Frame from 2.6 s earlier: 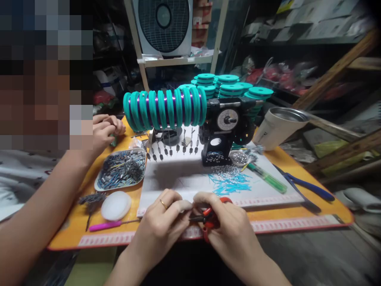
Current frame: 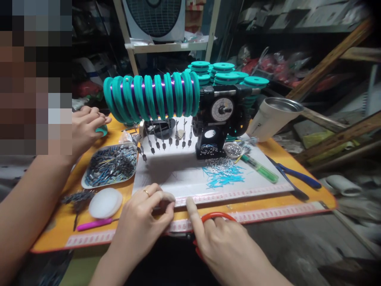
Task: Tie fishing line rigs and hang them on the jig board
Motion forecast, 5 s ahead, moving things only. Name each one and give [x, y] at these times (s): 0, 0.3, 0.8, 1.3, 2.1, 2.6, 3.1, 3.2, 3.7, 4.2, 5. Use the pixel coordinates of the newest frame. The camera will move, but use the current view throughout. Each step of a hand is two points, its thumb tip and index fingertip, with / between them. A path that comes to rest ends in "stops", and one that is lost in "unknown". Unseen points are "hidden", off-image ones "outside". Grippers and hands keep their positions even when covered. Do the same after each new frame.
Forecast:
red-handled scissors: [204, 233] [210, 250] [197, 268] [197, 268] [204, 265] [185, 267] [233, 261] [231, 250] [215, 231] [214, 233] [208, 219]
left hand: [170, 202]/[172, 205] [168, 206]/[172, 208] [167, 233]/[172, 241] [166, 235]/[172, 244] [133, 225]/[134, 212] [147, 240]/[154, 248] [185, 239]/[197, 228] [189, 229]/[196, 226] [184, 211]/[190, 211] [178, 198]/[180, 202] [171, 202]/[177, 202]
right hand: [204, 229]/[189, 199] [195, 248]/[195, 223] [167, 275]/[177, 250] [165, 277]/[178, 261] [177, 266]/[185, 258] [180, 250]/[161, 235] [202, 242]/[199, 236] [203, 232]/[199, 230] [197, 213]/[193, 221] [212, 225]/[194, 207] [199, 226]/[190, 200]

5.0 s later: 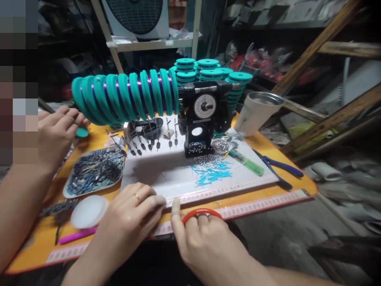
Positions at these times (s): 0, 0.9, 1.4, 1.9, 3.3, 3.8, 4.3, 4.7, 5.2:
red-handled scissors: [196, 218] [201, 215] [202, 218] [195, 228] [190, 271] [197, 272] [192, 273] [200, 266] [204, 233]
left hand: [159, 204]/[165, 204] [159, 207]/[161, 203] [156, 204]/[162, 203] [156, 203]/[160, 205] [159, 240]/[164, 247] [93, 265]/[90, 256] [97, 251]/[95, 255] [161, 232]/[169, 234] [170, 217]/[177, 212]
right hand: [187, 226]/[178, 201] [196, 232]/[180, 203] [195, 230]/[183, 205] [199, 227]/[179, 198] [156, 282]/[175, 277] [171, 274]/[175, 268] [168, 268]/[161, 250] [180, 240]/[172, 237] [187, 217]/[181, 216]

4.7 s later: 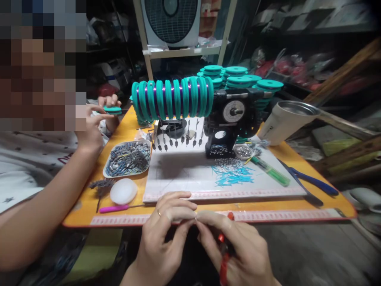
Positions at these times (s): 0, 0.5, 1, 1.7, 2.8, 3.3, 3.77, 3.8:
red-handled scissors: [224, 248] [225, 226] [228, 227] [215, 223] [215, 213] [214, 216] [210, 258] [210, 260]
left hand: [185, 217]/[194, 219] [193, 206]/[201, 203] [193, 193]/[195, 196] [190, 193]/[195, 196] [181, 193]/[185, 198] [180, 194]/[183, 198] [180, 216]/[185, 223] [180, 219]/[186, 225]
right hand: [205, 225]/[199, 220] [208, 210]/[203, 207] [221, 214]/[210, 203] [227, 223]/[201, 193] [209, 220]/[198, 194] [205, 219]/[199, 196] [182, 268]/[192, 247] [180, 267]/[190, 247]

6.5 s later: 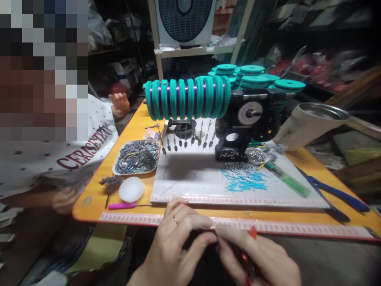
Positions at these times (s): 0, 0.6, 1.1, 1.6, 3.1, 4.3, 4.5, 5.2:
red-handled scissors: [249, 258] [251, 243] [228, 239] [226, 222] [224, 231] [209, 244] [209, 242] outside
left hand: [208, 231]/[213, 232] [199, 196]/[199, 201] [199, 194]/[198, 199] [195, 196]/[197, 199] [189, 196]/[190, 200] [186, 211]/[188, 217] [187, 211]/[189, 217] unknown
right hand: [225, 243]/[215, 232] [233, 224]/[225, 207] [238, 240]/[211, 198] [225, 229]/[210, 201] [215, 224]/[209, 198] [184, 241]/[197, 238] [187, 238]/[197, 238] outside/[260, 264]

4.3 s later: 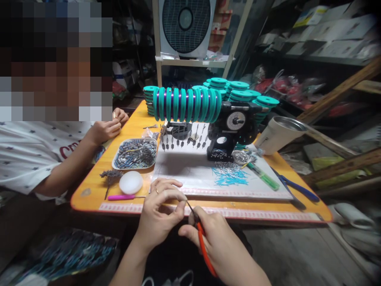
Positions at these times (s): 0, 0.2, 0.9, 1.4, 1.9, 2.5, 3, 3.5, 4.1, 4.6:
red-handled scissors: [199, 230] [199, 229] [239, 276] [293, 181] [289, 176] [288, 169] stops
left hand: [182, 199]/[184, 203] [183, 199]/[184, 204] outside/[257, 227] [225, 239]/[213, 203] [193, 208]/[195, 188] [197, 203]/[196, 180] unknown
right hand: [179, 226]/[189, 225] [181, 224]/[189, 225] outside/[239, 237] [312, 186]/[304, 174] [292, 173]/[277, 160] [215, 200]/[202, 178] [205, 190]/[198, 168] [221, 219]/[213, 192] [216, 234]/[211, 210] unknown

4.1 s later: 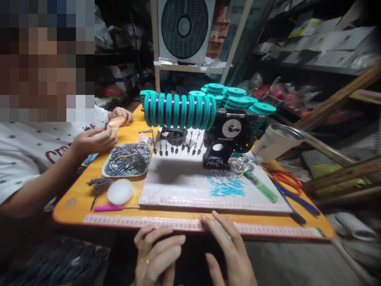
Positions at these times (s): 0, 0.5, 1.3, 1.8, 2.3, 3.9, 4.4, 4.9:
left hand: [166, 250]/[177, 251] [130, 248]/[136, 247] [138, 205]/[139, 194] [196, 178]/[197, 171] [205, 157]/[198, 157] unknown

